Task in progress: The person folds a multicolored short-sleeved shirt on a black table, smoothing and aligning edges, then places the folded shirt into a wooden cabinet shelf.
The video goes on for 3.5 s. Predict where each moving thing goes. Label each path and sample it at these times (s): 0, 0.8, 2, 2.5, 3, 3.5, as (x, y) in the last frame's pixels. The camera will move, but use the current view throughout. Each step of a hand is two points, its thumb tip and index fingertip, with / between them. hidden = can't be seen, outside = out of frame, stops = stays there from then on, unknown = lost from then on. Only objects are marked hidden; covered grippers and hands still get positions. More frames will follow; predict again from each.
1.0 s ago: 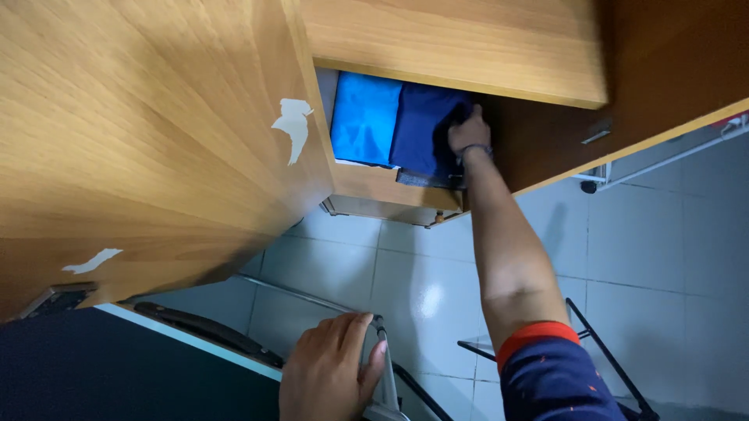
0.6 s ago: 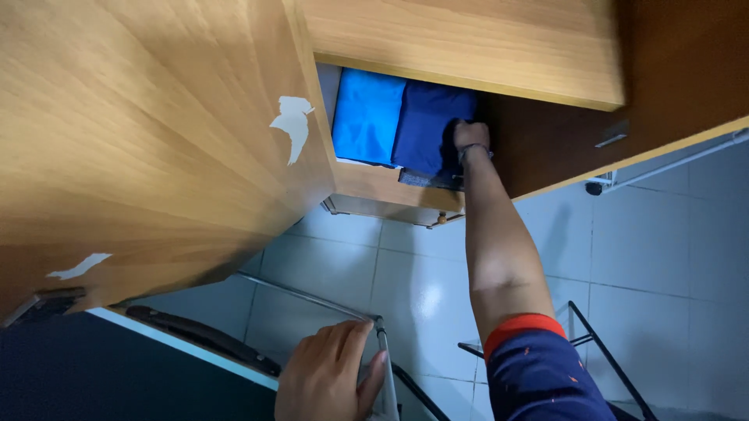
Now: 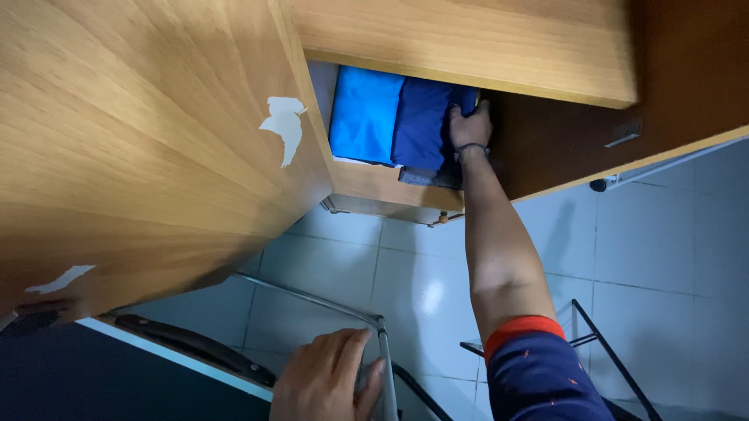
folded navy blue shirt: (429, 124) (447, 128) stops
left hand: (384, 358)/(367, 335) (383, 359)/(368, 333) (380, 361)/(366, 335) (386, 369)/(372, 342) (387, 381)/(373, 358) outside
right hand: (458, 105)/(468, 106) (421, 111)/(436, 86) (430, 128)/(446, 100) (415, 177)/(428, 137) (394, 333)/(394, 280) outside

